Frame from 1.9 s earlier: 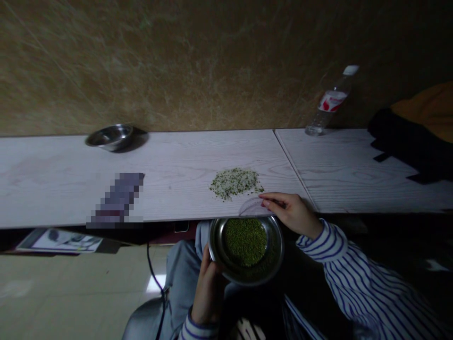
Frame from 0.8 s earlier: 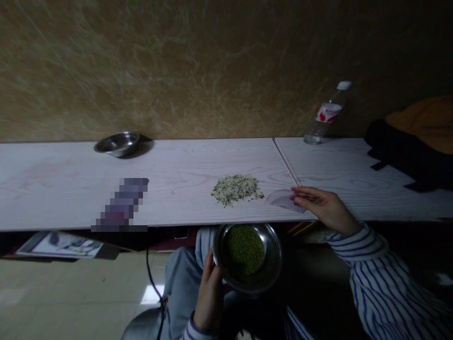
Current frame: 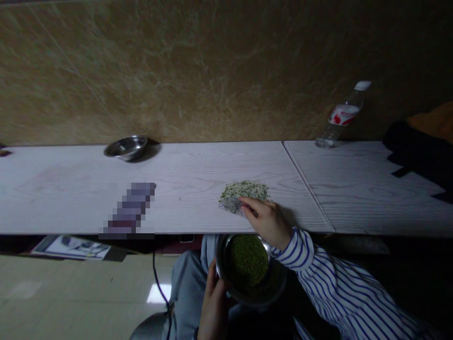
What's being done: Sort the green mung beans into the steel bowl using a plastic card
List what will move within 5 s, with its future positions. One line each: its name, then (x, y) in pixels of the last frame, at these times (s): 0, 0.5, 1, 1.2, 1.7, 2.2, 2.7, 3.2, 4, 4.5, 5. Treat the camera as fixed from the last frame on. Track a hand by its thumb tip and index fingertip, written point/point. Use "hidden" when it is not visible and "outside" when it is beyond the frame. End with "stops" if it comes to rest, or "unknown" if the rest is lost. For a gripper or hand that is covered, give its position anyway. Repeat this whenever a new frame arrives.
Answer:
clear semicircular plastic card: (234, 205) (242, 191) (256, 181) (253, 184) (247, 189) (244, 197) (243, 203) (246, 210) (255, 211) (258, 205) (257, 204)
right hand: (244, 206)/(234, 200) (252, 192)/(244, 187) (265, 182)/(258, 176) (261, 185)/(253, 179) (257, 190)/(249, 185) (255, 195)/(248, 191) (255, 202)/(247, 199) (258, 208)/(252, 206) (268, 210)/(260, 207) (271, 204)/(262, 199) (268, 203)/(261, 198)

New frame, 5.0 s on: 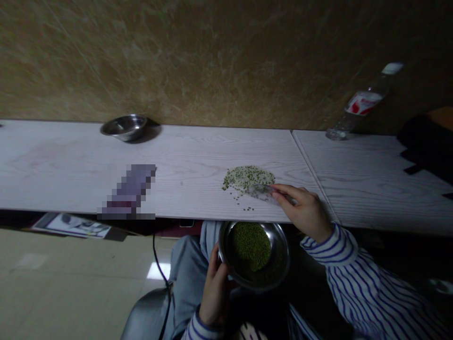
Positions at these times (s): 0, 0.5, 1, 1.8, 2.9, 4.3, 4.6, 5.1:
clear semicircular plastic card: (263, 193) (258, 194) (257, 194) (250, 186) (227, 188) (245, 189) stops
pile of mixed mung beans and rice: (249, 178) (248, 179) (249, 178) (247, 177) (233, 178) (240, 179) stops
right hand: (275, 193)/(267, 187) (272, 195)/(264, 189) (269, 195)/(261, 189) (263, 187)/(256, 179) (236, 181)/(231, 184) (256, 181)/(249, 182) stops

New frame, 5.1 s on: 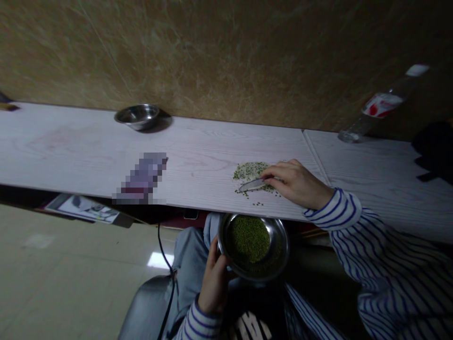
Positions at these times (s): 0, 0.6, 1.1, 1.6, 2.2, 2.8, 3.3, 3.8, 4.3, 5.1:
steel bowl of green mung beans: (253, 246) (252, 245) (252, 246) (253, 246) (252, 246) (248, 244) (250, 244) (249, 242) (250, 237) (246, 236)
clear semicircular plastic card: (254, 185) (254, 186) (250, 189) (260, 182) (263, 187) (265, 189) (273, 191) (264, 195) (272, 196) (257, 196)
left hand: (230, 252)/(221, 232) (229, 251)/(223, 233) (229, 251)/(223, 234) (229, 251)/(223, 233) (229, 250)/(221, 231) (225, 248)/(219, 231) (227, 248)/(221, 231) (227, 247)/(220, 228) (230, 246)/(220, 225) (226, 244)/(217, 224)
right hand: (266, 178)/(258, 179) (265, 180)/(257, 181) (262, 182)/(253, 183) (273, 178)/(265, 179) (276, 182)/(267, 183) (282, 186)/(272, 185) (288, 189)/(280, 188) (279, 196)/(272, 194) (283, 201)/(276, 193) (270, 199)/(263, 189)

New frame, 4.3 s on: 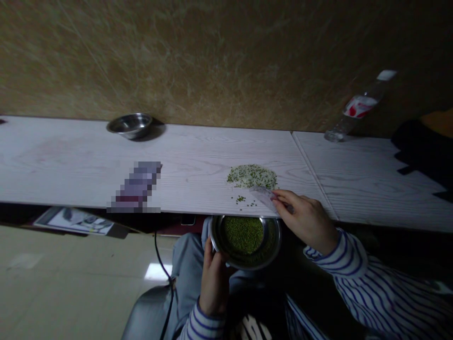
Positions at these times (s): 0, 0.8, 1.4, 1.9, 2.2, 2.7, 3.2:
steel bowl of green mung beans: (246, 238) (242, 237) (235, 240) (239, 239) (243, 240) (245, 248) (245, 252)
clear semicircular plastic card: (265, 196) (251, 197) (237, 193) (241, 204) (252, 195) (261, 201) (293, 199)
left hand: (227, 248)/(217, 228) (222, 246)/(213, 227) (214, 251)/(208, 228) (216, 249)/(212, 230) (221, 250)/(215, 230) (222, 255)/(216, 236) (221, 260)/(214, 241)
right hand: (275, 201)/(268, 194) (262, 199)/(256, 190) (248, 188)/(236, 185) (249, 195)/(239, 194) (262, 190)/(253, 185) (274, 199)/(265, 192) (303, 199)/(296, 191)

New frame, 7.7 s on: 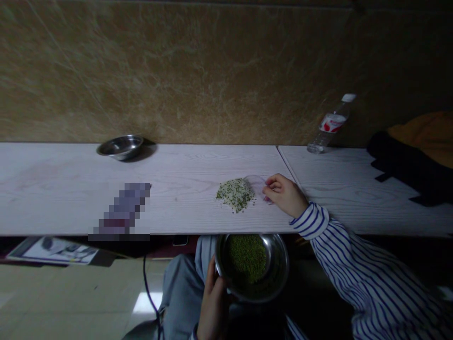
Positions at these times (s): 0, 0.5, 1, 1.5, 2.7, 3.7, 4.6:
clear semicircular plastic card: (258, 186) (250, 196) (248, 199) (258, 204) (253, 209) (258, 192) (265, 200)
right hand: (260, 190)/(266, 186) (256, 195)/(256, 193) (257, 197)/(252, 195) (266, 202)/(261, 200) (261, 207)/(257, 206) (265, 193)/(264, 191) (274, 198)/(271, 197)

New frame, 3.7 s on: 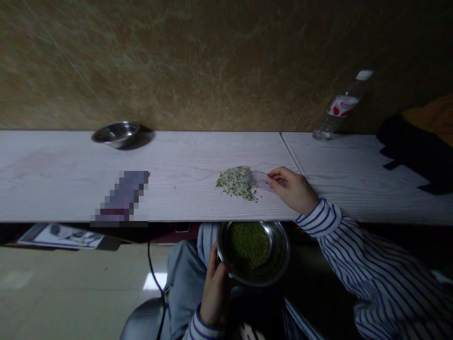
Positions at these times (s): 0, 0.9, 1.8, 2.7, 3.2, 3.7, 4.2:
clear semicircular plastic card: (260, 179) (267, 188) (276, 199) (276, 206) (279, 207) (276, 211) (277, 212)
right hand: (268, 180)/(267, 179) (277, 186)/(274, 185) (286, 197)/(286, 195) (288, 206)/(287, 204) (290, 205)/(290, 204) (289, 211)/(287, 209) (291, 210)/(289, 209)

